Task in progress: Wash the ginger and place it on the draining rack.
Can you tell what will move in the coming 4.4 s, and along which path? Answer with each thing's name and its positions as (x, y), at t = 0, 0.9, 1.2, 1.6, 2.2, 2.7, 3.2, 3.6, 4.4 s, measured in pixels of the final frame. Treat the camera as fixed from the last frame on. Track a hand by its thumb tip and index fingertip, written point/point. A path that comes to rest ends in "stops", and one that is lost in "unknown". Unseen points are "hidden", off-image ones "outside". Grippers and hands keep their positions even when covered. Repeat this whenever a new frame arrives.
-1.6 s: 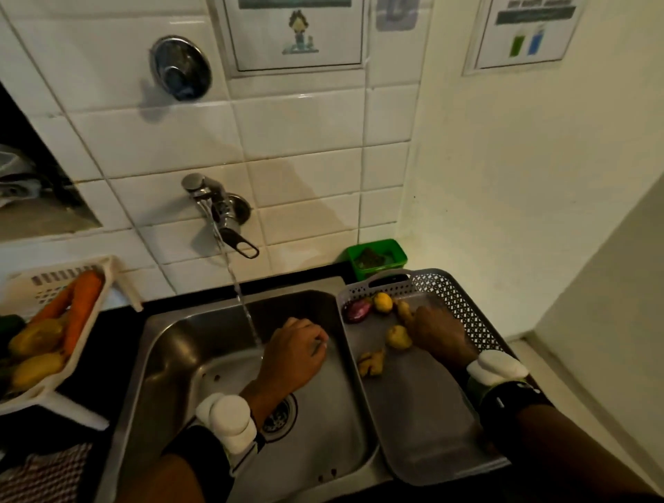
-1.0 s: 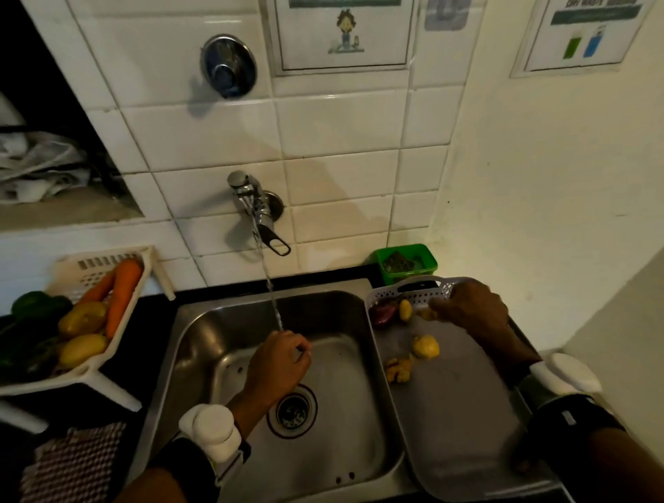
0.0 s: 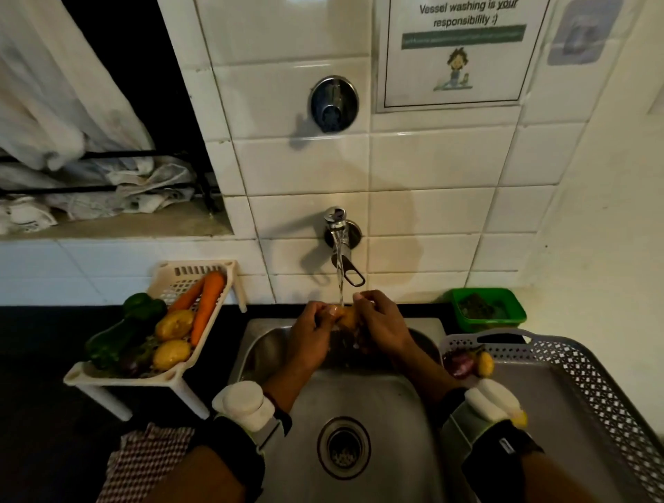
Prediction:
long ginger root: (347, 318) (331, 325) (339, 328) (333, 324) (330, 324) (329, 327) (342, 331) (344, 328) (349, 322)
left hand: (334, 306)/(332, 307) (330, 302)/(338, 332) (334, 318)/(342, 324) (324, 311)/(336, 332) (319, 314)/(325, 331) (321, 319)/(332, 339) (335, 306)/(343, 339) (336, 307)/(341, 323) (351, 310)/(361, 317)
right hand: (358, 293)/(353, 305) (334, 281)/(328, 300) (335, 296)/(332, 305) (326, 290)/(331, 315) (324, 295)/(328, 314) (337, 293)/(336, 314) (343, 292)/(342, 312) (344, 306)/(345, 309) (359, 289)/(361, 298)

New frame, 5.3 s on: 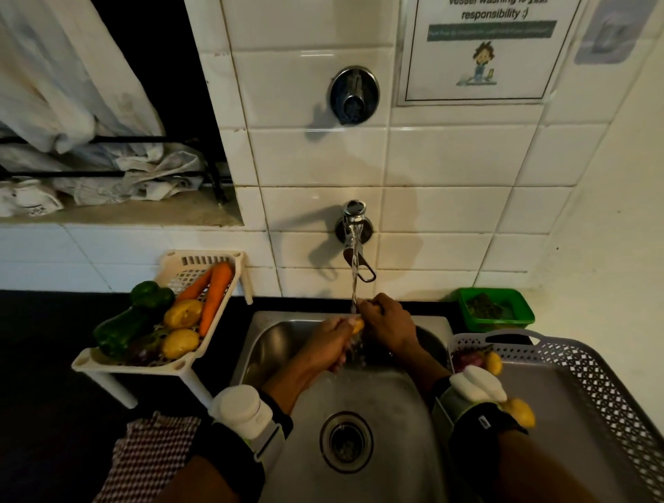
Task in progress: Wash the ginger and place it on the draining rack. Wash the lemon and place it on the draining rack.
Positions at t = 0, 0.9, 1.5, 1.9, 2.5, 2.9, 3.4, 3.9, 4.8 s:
long ginger root: (357, 325) (336, 326) (344, 327) (342, 330) (313, 375) (216, 282) (176, 268) (181, 270) (189, 274)
left hand: (353, 317)/(359, 323) (316, 316)/(332, 335) (332, 314)/(340, 328) (330, 325)/(340, 339) (304, 369)/(307, 387) (165, 276)/(172, 284) (140, 255)/(148, 261) (179, 263)/(188, 272) (443, 384)/(444, 399)
right hand: (358, 298)/(363, 313) (346, 295)/(343, 310) (351, 300)/(344, 317) (349, 306)/(348, 307) (309, 360)/(308, 372) (235, 258)/(241, 260) (188, 255)/(195, 254) (215, 265)/(215, 275) (517, 407)/(531, 391)

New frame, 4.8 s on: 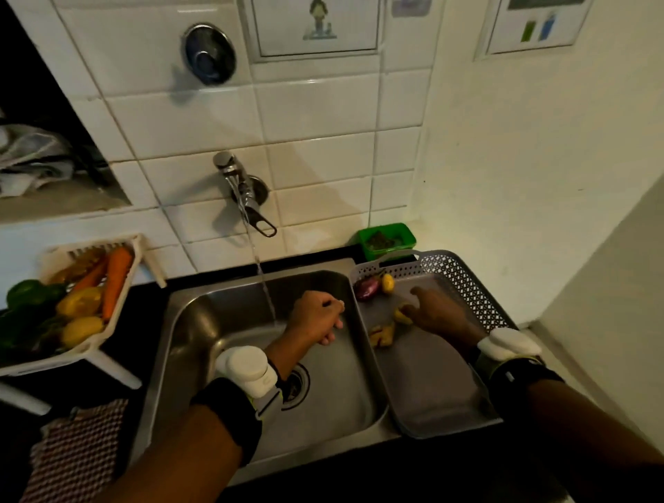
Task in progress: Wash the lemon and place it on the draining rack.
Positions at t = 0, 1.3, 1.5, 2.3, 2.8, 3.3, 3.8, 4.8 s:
round yellow lemon: (403, 315) (254, 256) (254, 255) (254, 253) (254, 251) hidden hidden hidden
left hand: (341, 302)/(344, 313) (245, 248)/(263, 271) (252, 238)/(268, 264) (241, 237)/(247, 258) (244, 245)/(258, 266) (254, 258)/(260, 271) (246, 247)/(255, 264) (252, 255)/(261, 268)
right hand: (403, 307)/(414, 295) (255, 245)/(266, 257) (257, 236)/(264, 247) (253, 248)/(256, 254) (254, 255)/(264, 250) (241, 246)/(261, 261) (248, 246)/(259, 251) (245, 248)/(264, 262)

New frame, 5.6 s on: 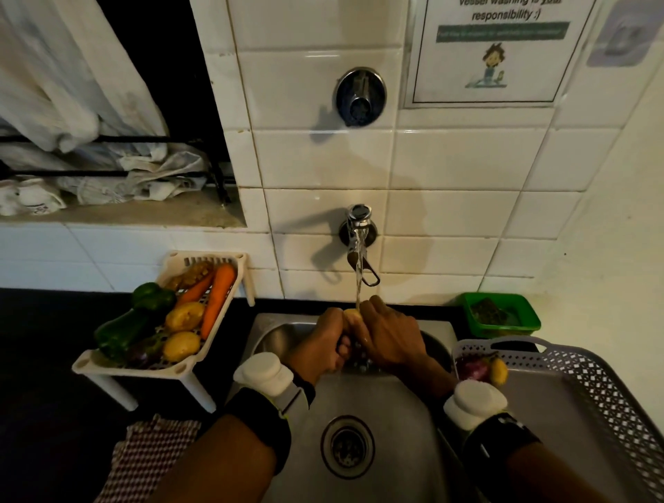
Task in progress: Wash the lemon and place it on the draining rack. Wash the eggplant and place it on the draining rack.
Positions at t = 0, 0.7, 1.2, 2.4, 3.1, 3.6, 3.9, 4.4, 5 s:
round yellow lemon: (351, 315) hidden hidden (193, 294) stops
small purple eggplant: (474, 368) (474, 368) (474, 368) (474, 368) (474, 368) (467, 370) (462, 362) (383, 329) (355, 305)
left hand: (344, 311)/(358, 332) (351, 309)/(360, 333) (349, 351)/(351, 370) (170, 274)/(174, 275) (319, 340)/(322, 348) (426, 371)/(432, 381) (416, 373)/(421, 381) (342, 336)/(350, 350) (341, 300)/(364, 327)
right hand: (351, 313)/(361, 319) (352, 304)/(360, 315) (356, 356)/(360, 375) (190, 292)/(191, 287) (371, 375)/(367, 375) (486, 386)/(465, 351) (476, 386)/(457, 349) (380, 340)/(379, 310) (360, 299)/(367, 306)

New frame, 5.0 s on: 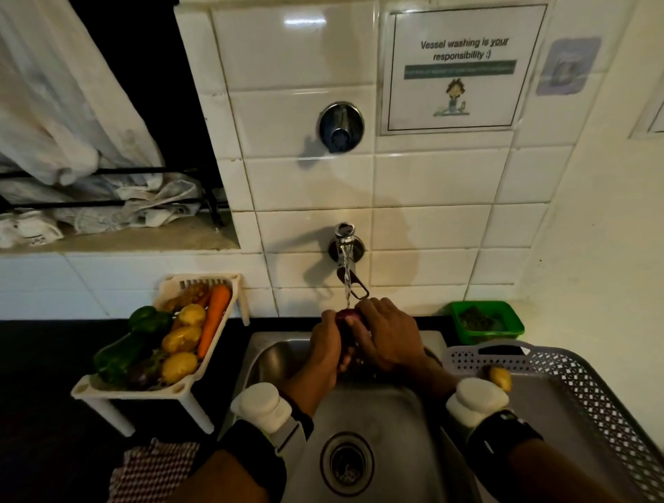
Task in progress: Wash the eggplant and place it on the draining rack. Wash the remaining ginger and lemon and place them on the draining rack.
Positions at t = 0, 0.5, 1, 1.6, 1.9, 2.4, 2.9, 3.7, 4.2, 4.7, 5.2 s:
small purple eggplant: (345, 317) hidden hidden hidden (339, 334) (329, 413) (225, 306) (195, 302) (179, 300) stops
small knobby ginger piece: hidden hidden hidden hidden hidden hidden hidden hidden hidden (474, 448) (489, 393)
left hand: (332, 313)/(356, 338) (337, 297)/(344, 319) (333, 297)/(342, 322) (339, 307)/(350, 337) (325, 315)/(337, 337) (313, 381)/(315, 389) (199, 286)/(207, 288) (154, 284)/(164, 286) (301, 342)/(307, 347) (440, 394)/(452, 405) (399, 388)/(406, 394)
right hand: (349, 311)/(357, 317) (346, 300)/(357, 308) (342, 313)/(346, 318) (344, 309)/(358, 318) (338, 307)/(349, 329) (332, 400)/(337, 412) (229, 303)/(237, 299) (186, 297)/(192, 290) (350, 368)/(349, 365) (483, 462)/(476, 429) (491, 380)/(486, 405)

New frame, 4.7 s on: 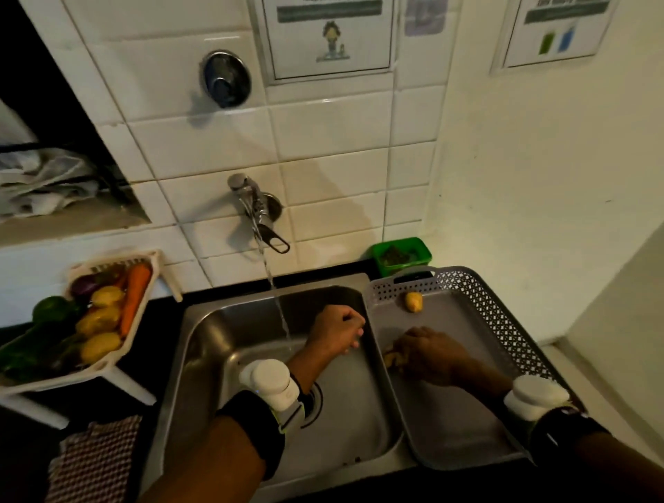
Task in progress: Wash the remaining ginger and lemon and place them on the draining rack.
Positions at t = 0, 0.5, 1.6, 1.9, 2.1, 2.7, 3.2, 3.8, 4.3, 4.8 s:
small knobby ginger piece: (393, 359) (396, 310) hidden hidden (254, 264) hidden hidden hidden hidden (266, 366)
left hand: (356, 320)/(365, 325) (322, 323)/(329, 326) (248, 256)/(261, 268) (259, 254)/(262, 263) (260, 259)/(266, 268) (252, 258)/(263, 274) (252, 262)/(276, 281) (261, 267)/(272, 270) (253, 263)/(269, 278) (251, 351)/(261, 367)
right hand: (399, 366)/(394, 344) (394, 298)/(395, 321) (255, 248)/(266, 269) (261, 248)/(259, 268) (260, 252)/(260, 266) (259, 255)/(262, 271) (257, 262)/(274, 277) (267, 252)/(266, 275) (262, 259)/(266, 292) (253, 346)/(262, 369)

